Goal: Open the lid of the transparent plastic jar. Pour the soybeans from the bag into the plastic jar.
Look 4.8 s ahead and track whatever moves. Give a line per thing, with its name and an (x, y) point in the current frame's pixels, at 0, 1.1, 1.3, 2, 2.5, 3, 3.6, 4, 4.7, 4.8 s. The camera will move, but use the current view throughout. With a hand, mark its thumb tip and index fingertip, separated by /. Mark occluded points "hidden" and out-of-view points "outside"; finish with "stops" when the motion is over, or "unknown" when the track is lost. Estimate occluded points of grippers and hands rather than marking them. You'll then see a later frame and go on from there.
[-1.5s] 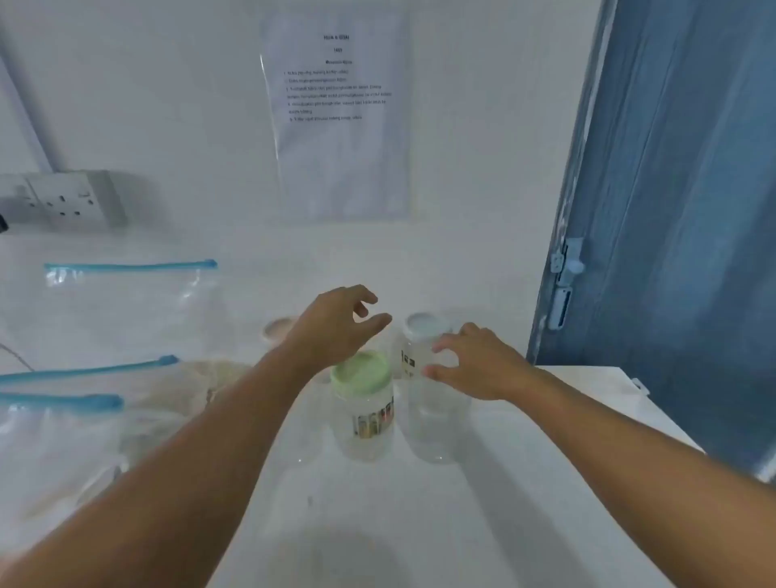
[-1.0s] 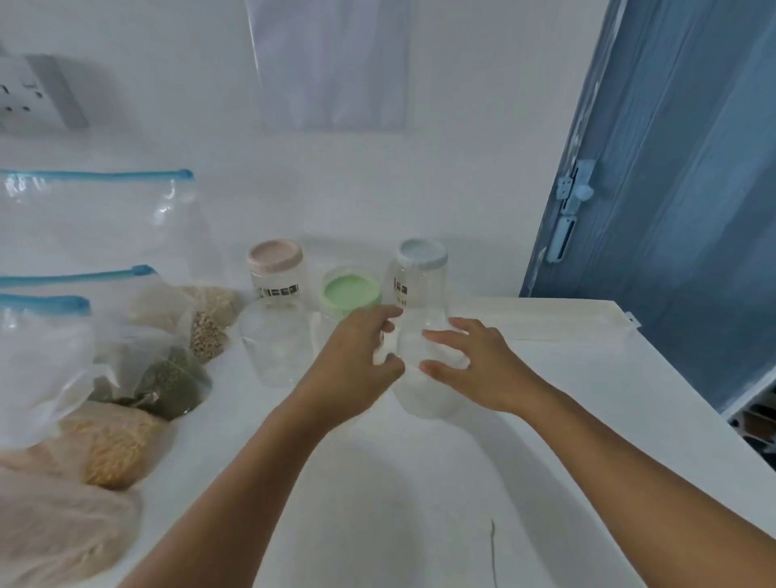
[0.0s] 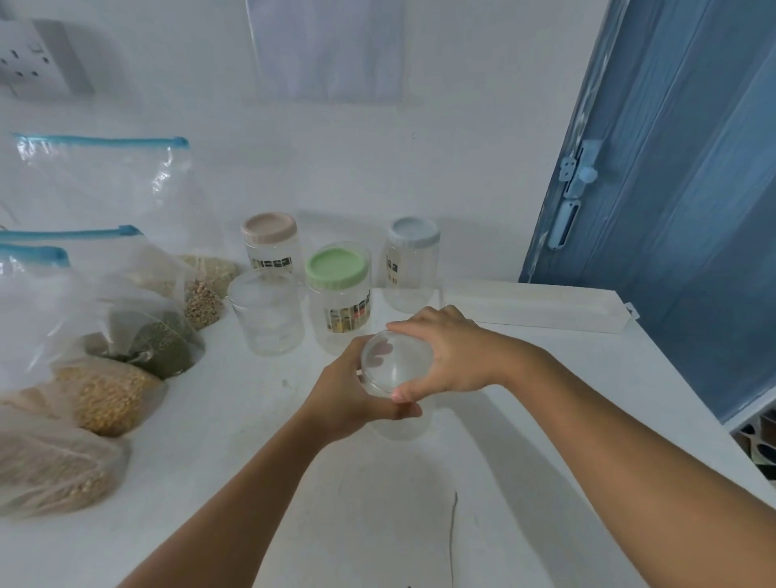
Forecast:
transparent plastic jar: (398, 394) (396, 396) (397, 396) (385, 389) (370, 382) (375, 384) (355, 388) stops
clear round jar lid: (396, 360) (396, 361) (398, 361) (410, 318) (446, 391) (442, 402) stops
zip bag of soybeans: (51, 436) (51, 436) (51, 436) (51, 436) (51, 436) (51, 436) (51, 436) (51, 436) outside outside
left hand: (419, 412)/(389, 338) (416, 416)/(391, 337) (415, 418)/(392, 339) (398, 418)/(377, 337) (382, 408)/(363, 328) (377, 416)/(368, 334) (292, 424)/(266, 346) (128, 514)/(95, 431) outside outside
right hand: (389, 393)/(391, 324) (379, 401)/(384, 331) (376, 398)/(393, 329) (395, 364)/(401, 275) (435, 429)/(465, 360) (381, 407)/(389, 330) (293, 364)/(302, 309) (106, 454)/(127, 380) outside outside

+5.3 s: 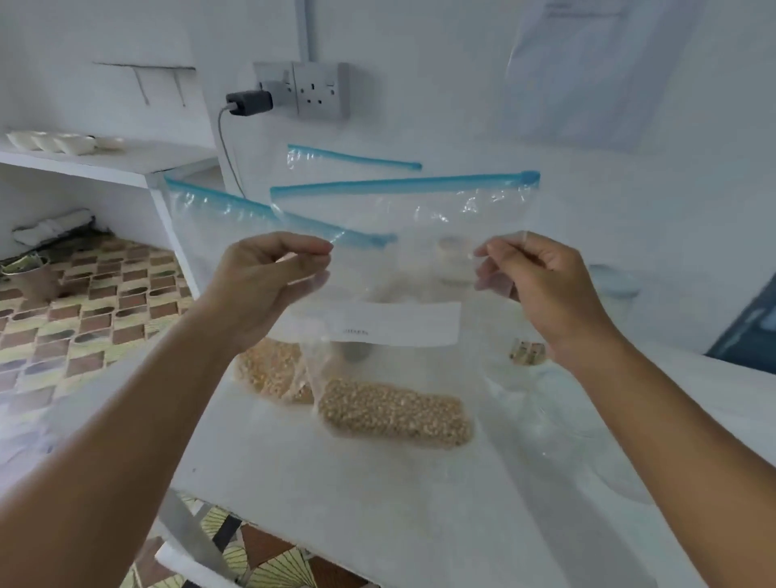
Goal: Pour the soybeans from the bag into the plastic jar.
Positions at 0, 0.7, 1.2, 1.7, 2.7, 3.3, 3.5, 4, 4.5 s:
zip bag of soybeans: (398, 309) (434, 343) (418, 332) (424, 336) (437, 351) (436, 354) (435, 357) (435, 361) (467, 360)
left hand: (320, 264)/(325, 252) (398, 241)/(390, 204) (548, 243)/(549, 242) (497, 241)/(499, 236) (379, 238)/(384, 229) (454, 275)/(448, 295) (438, 243)/(445, 284) (391, 251)/(401, 287) (436, 178)/(437, 211)
right hand: (497, 248)/(480, 257) (552, 253)/(540, 252) (534, 258)/(526, 257) (541, 255)/(538, 246) (517, 290)/(514, 289) (481, 279)/(495, 290) (463, 292)/(481, 295) (501, 244)/(506, 264) (550, 220)/(546, 242)

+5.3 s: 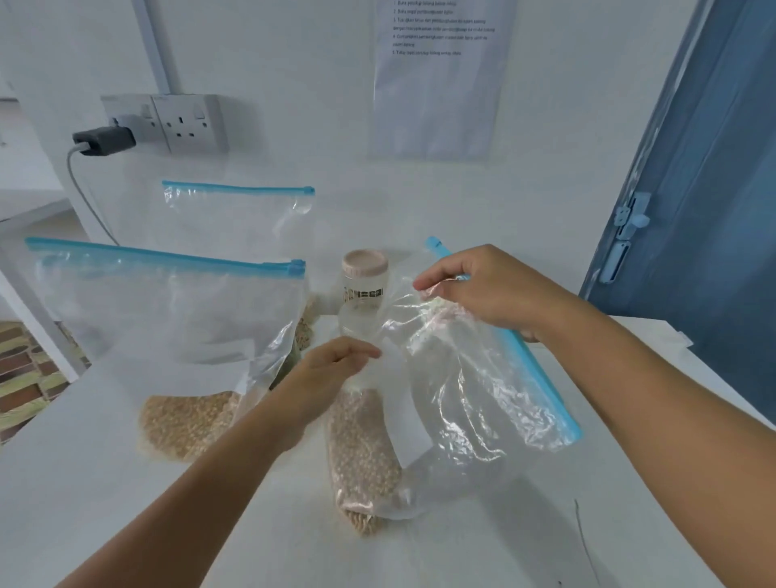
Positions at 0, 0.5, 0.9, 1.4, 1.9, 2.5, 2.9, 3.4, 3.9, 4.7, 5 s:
zip bag of soybeans: (436, 400) (447, 400) (453, 386) (445, 399) (446, 403) (449, 403) (451, 402) (461, 405) (466, 404) (464, 405) (459, 404)
left hand: (362, 357)/(382, 355) (358, 411)/(369, 399) (333, 371)/(341, 359) (343, 342)/(350, 332) (344, 336)/(354, 323) (338, 318)/(330, 302) (322, 307)/(324, 305) (340, 311)/(321, 312) (344, 303)/(326, 305) (356, 316)/(340, 302) (375, 376)/(385, 365)
right hand: (432, 285)/(415, 286) (453, 292)/(433, 289) (497, 299)/(475, 288) (526, 330)/(518, 316) (539, 338)/(530, 324) (548, 340)/(540, 327) (556, 340)/(550, 326) (562, 336)/(563, 325) (568, 337)/(568, 326) (571, 338)/(560, 326) (569, 341)/(560, 331)

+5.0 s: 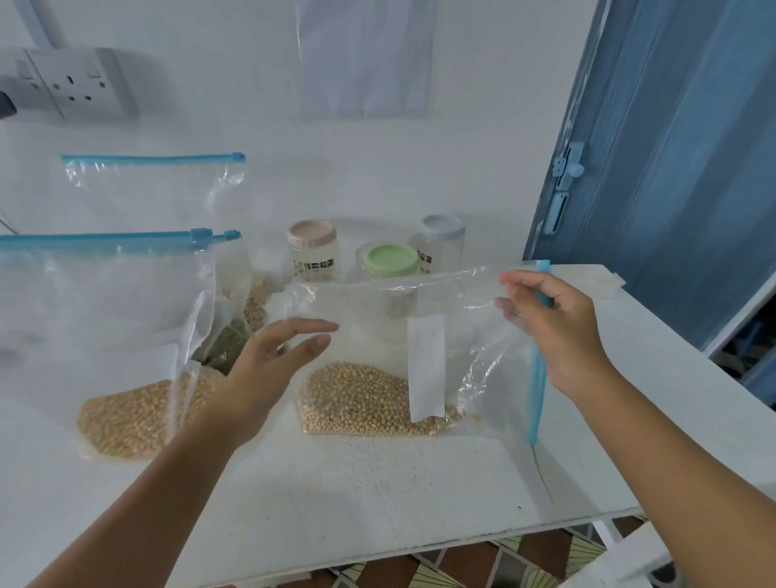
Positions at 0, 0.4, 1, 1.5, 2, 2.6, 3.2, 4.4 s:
zip bag of soybeans: (416, 359) (406, 353) (403, 358) (404, 355) (406, 333) (391, 266) (357, 222) (348, 206)
left hand: (326, 341)/(336, 329) (301, 335)/(307, 316) (305, 358)/(315, 333) (313, 356)/(315, 330) (301, 336)/(300, 314) (271, 258)/(269, 238) (240, 181)/(234, 166) (243, 123)/(244, 111)
right hand: (514, 285)/(505, 277) (499, 292)/(491, 280) (493, 324)/(485, 296) (495, 333)/(486, 304) (504, 298)/(494, 278) (501, 222)/(492, 200) (463, 192)/(458, 171) (456, 202)/(451, 184)

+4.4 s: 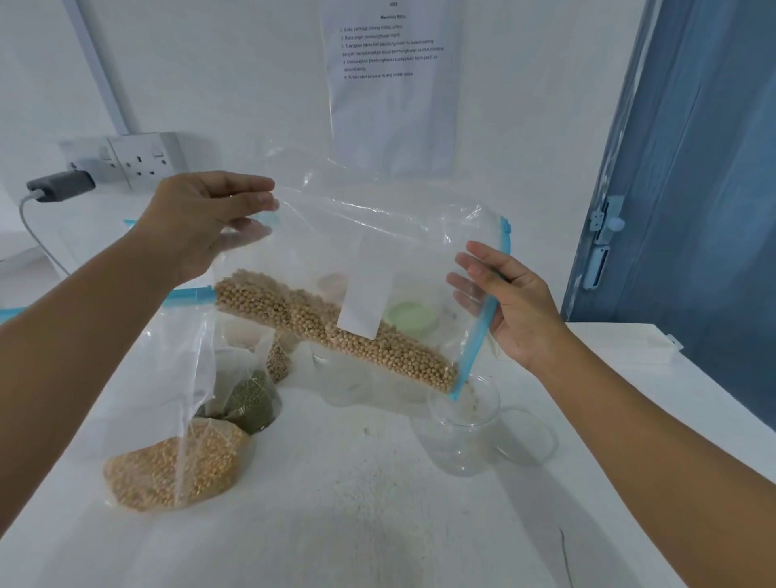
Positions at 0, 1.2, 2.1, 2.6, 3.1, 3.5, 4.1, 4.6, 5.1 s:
left hand: (265, 203)/(268, 190) (271, 201)/(275, 190) (278, 197)/(282, 186) (277, 194)/(281, 180) (273, 195)/(277, 181) (270, 196)/(275, 181) (274, 194)/(278, 178) (276, 203)/(280, 188) (278, 190)/(280, 172)
right hand: (472, 270)/(468, 251) (469, 276)/(466, 256) (473, 281)/(471, 262) (474, 281)/(471, 261) (472, 282)/(470, 261) (471, 282)/(468, 261) (474, 280)/(471, 260) (474, 288)/(473, 267) (475, 276)/(474, 256)

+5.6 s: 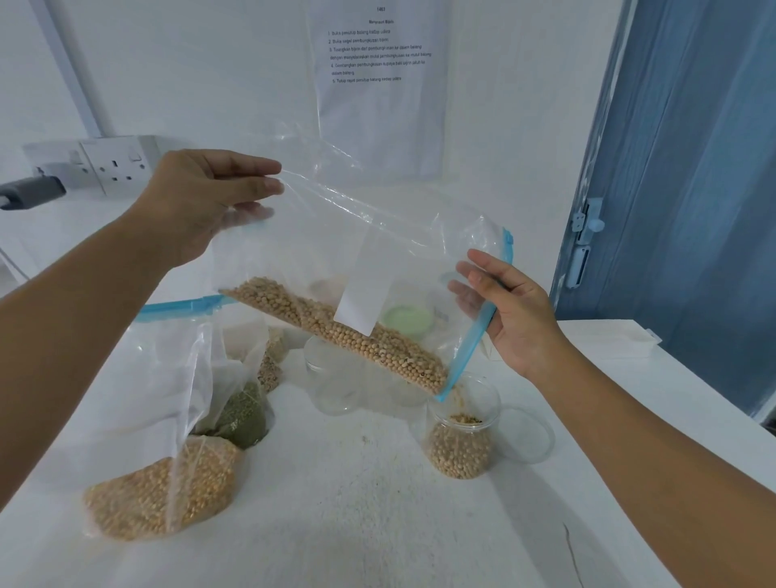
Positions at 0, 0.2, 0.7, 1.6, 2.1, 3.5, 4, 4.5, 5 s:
left hand: (272, 186)/(275, 170) (272, 183)/(276, 168) (275, 179)/(276, 161) (273, 179)/(275, 158) (282, 179)/(283, 160) (284, 180)/(284, 162) (283, 179)/(285, 161) (284, 178)/(285, 160) (288, 173)/(288, 153)

